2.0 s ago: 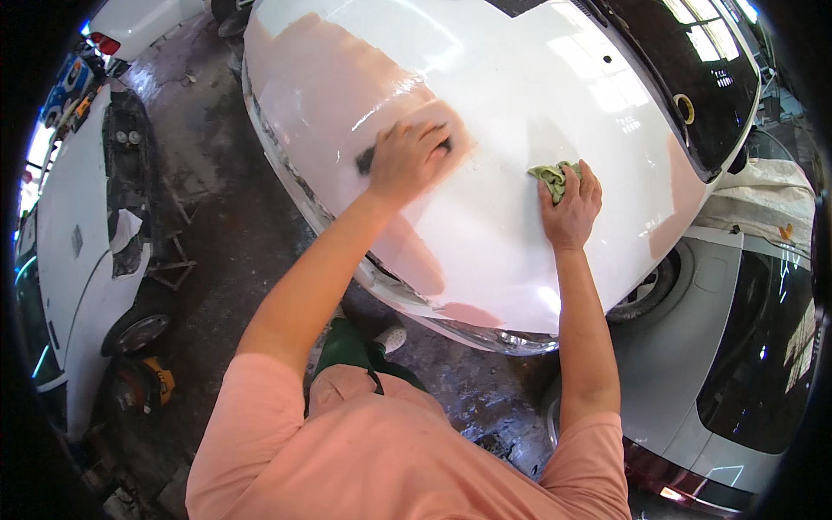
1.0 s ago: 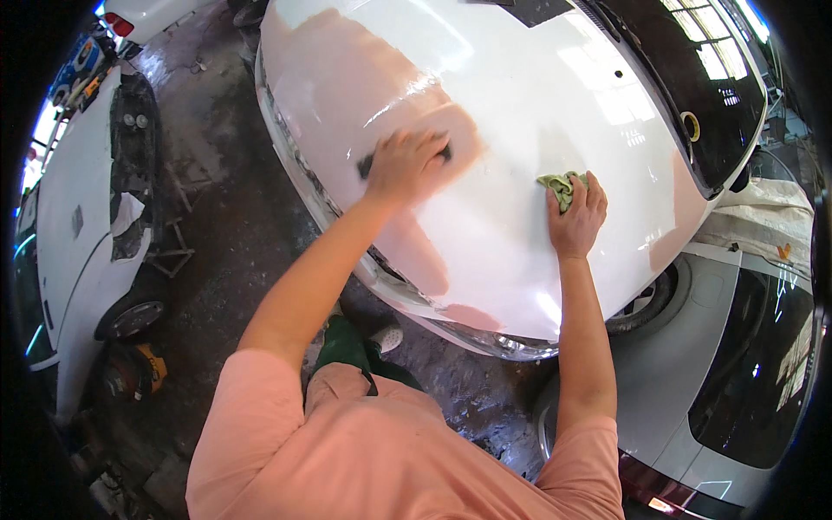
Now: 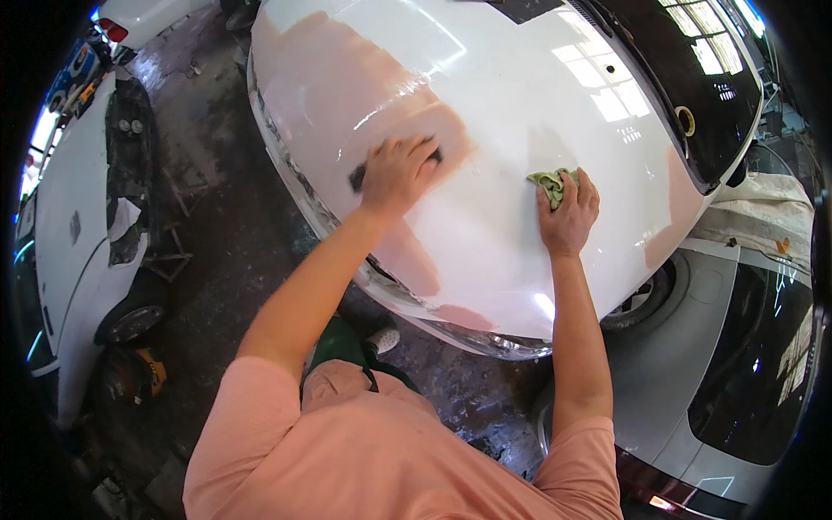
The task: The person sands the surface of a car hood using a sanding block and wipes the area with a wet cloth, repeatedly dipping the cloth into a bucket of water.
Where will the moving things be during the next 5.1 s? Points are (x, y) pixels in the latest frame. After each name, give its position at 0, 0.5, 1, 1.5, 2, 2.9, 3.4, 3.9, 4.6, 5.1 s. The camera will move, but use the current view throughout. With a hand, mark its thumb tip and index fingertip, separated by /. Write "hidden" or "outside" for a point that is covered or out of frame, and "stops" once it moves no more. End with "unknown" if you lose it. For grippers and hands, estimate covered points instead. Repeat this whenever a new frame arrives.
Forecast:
sanding block wrapped in black sandpaper: (395, 166) (412, 132) (405, 164) (364, 202) (362, 210) (395, 169) (411, 140) (391, 148) (380, 158) (385, 141)
left hand: (429, 168)/(433, 147) (444, 140)/(453, 119) (436, 173)/(443, 151) (391, 209)/(398, 188) (393, 207)/(398, 185) (432, 177)/(436, 156) (443, 151)/(451, 129) (425, 145)/(432, 123) (414, 155)/(417, 132) (415, 145)/(416, 122)

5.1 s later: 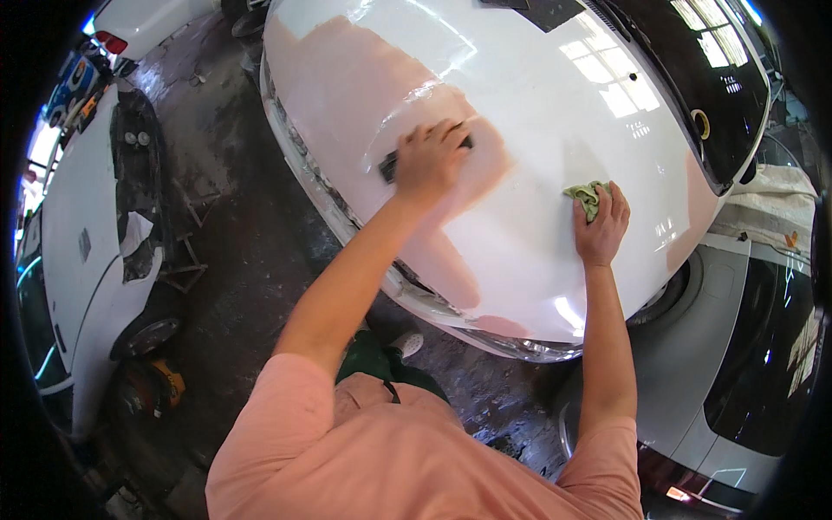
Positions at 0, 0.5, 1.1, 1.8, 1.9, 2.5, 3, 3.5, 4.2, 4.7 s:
sanding block wrapped in black sandpaper: (426, 155) (424, 150) (393, 172) (439, 135) (423, 164) (434, 145) (440, 164) (264, 372) (319, 461) (224, 399)
green cloth: (588, 196) (589, 205) (589, 208) (584, 201) (588, 206) (584, 201) (561, 169) (456, 148) (329, 233) (277, 254)
left hand: (457, 158)/(457, 135) (456, 152)/(460, 127) (421, 176)/(427, 152) (470, 140)/(478, 118) (449, 170)/(458, 148) (464, 151)/(469, 129) (472, 164)/(476, 141) (268, 364)/(258, 354) (310, 447)/(303, 447) (208, 381)/(216, 381)
right hand: (576, 203)/(597, 188) (577, 210)/(604, 197) (579, 214)/(604, 201) (575, 206)/(600, 194) (579, 210)/(603, 198) (575, 206)/(600, 194) (548, 173)/(556, 160) (442, 158)/(443, 143) (333, 253)/(328, 241) (272, 229)/(267, 237)

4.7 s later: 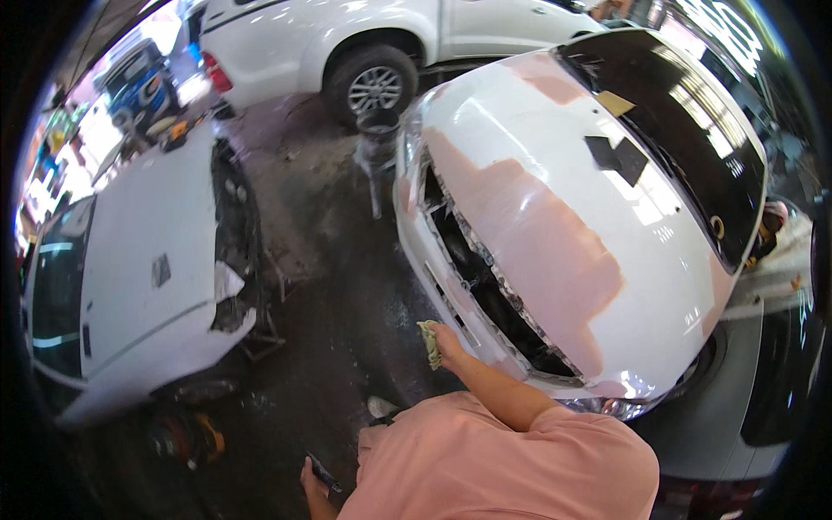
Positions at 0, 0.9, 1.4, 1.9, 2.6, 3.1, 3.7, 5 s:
sanding block wrapped in black sandpaper: (321, 472) (340, 181) (392, 130) (392, 206) (356, 273) (361, 316) (309, 357) (481, 358)
green cloth: (430, 343) (354, 171) (381, 138) (370, 148) (372, 146) (379, 113) (478, 263) (629, 248)
left hand: (306, 453)/(311, 454) (337, 166)/(346, 170) (380, 123)/(380, 126) (375, 147)/(381, 143) (374, 141)/(378, 143) (377, 112)/(387, 113) (489, 257)/(504, 259) (465, 358)/(495, 358)
right hand: (427, 322)/(421, 328) (349, 168)/(356, 172) (391, 138)/(400, 137) (384, 205)/(393, 215) (345, 269)/(351, 284) (349, 313)/(354, 325) (300, 348)/(301, 357) (487, 359)/(503, 366)

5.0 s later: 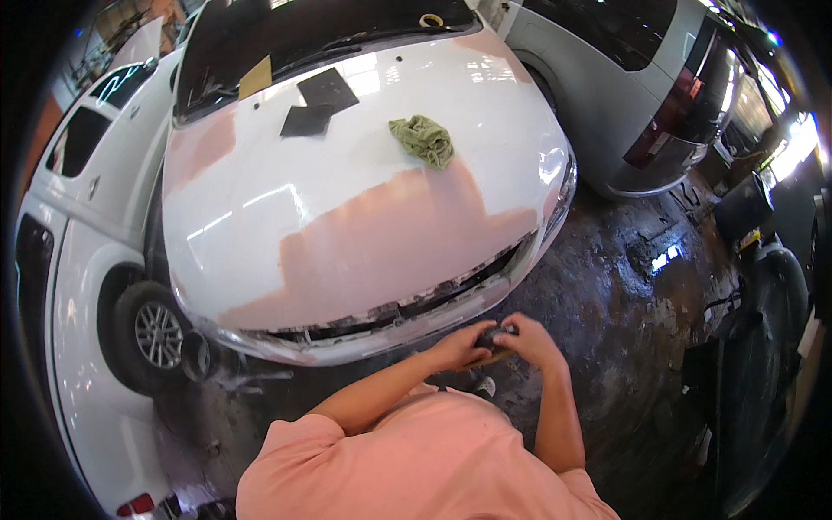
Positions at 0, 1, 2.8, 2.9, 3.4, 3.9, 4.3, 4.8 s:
sanding block wrapped in black sandpaper: (493, 339) (519, 332) (486, 280) (483, 277) (451, 218) (453, 200) (448, 196) (442, 207)
green cloth: (422, 140) (422, 140) (422, 140) (422, 140) (422, 140) (392, 156) (412, 149) (410, 148)
left hand: (488, 354)/(492, 322) (506, 335)/(511, 330) (478, 284)/(480, 277) (475, 280)/(477, 273) (430, 167)/(412, 143) (399, 164)/(406, 146) (415, 159)/(419, 138) (413, 157)/(421, 136)
right hand: (499, 337)/(506, 319) (534, 327)/(537, 313) (499, 296)/(504, 266) (495, 295)/(501, 263) (443, 223)/(450, 203) (442, 205)/(444, 187) (435, 198)/(435, 178) (436, 219)/(433, 196)

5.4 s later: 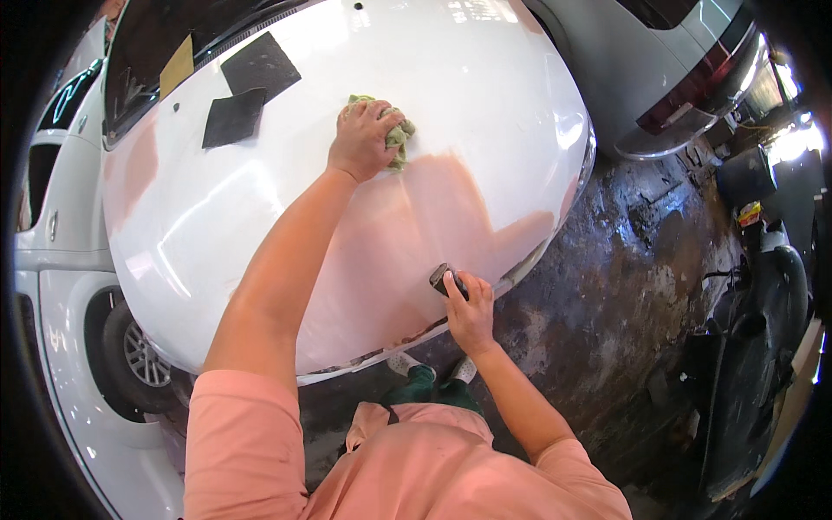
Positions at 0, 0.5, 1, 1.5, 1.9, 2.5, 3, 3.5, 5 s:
sanding block wrapped in black sandpaper: (452, 286) (451, 260) (442, 208) (434, 198) (431, 197) (438, 191) (435, 200) (453, 179) (433, 211)
left hand: (393, 141)/(401, 117) (398, 140)/(403, 114) (399, 137)/(403, 113) (402, 139)/(405, 113) (405, 139)/(410, 114) (418, 144)/(410, 115) (411, 143)/(409, 113) (411, 144)/(408, 112) (397, 136)/(399, 115)
right hand: (448, 283)/(442, 261) (442, 262)/(439, 236) (430, 222)/(431, 195) (425, 206)/(429, 181) (430, 198)/(434, 171) (432, 199)/(435, 171) (429, 204)/(434, 176) (435, 191)/(442, 163) (426, 228)/(424, 197)

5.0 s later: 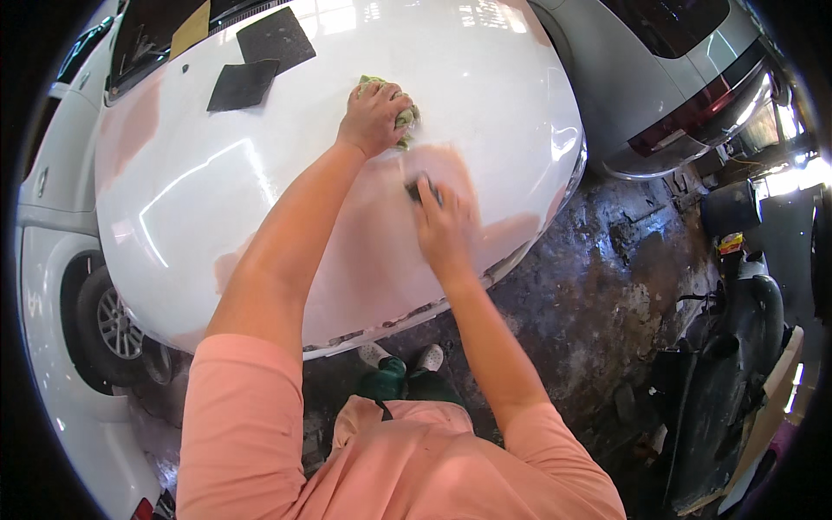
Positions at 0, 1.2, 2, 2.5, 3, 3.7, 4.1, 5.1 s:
sanding block wrapped in black sandpaper: (429, 199) (444, 229) (455, 265) (461, 266) (485, 222) (440, 254) (439, 283) (435, 274)
green cloth: (394, 110) (378, 135) (394, 125) stops
left hand: (402, 124)/(408, 104) (392, 145)/(393, 132) (403, 130)/(408, 116) (406, 130)/(408, 115) (419, 134)/(412, 117) (419, 130)/(418, 115) (409, 128)/(417, 102) (406, 128)/(413, 104)
right hand: (420, 215)/(423, 184) (438, 232)/(438, 205) (446, 261)/(447, 235) (452, 265)/(454, 242) (464, 235)/(474, 213) (427, 256)/(435, 233) (429, 292)/(436, 273) (426, 277)/(425, 254)

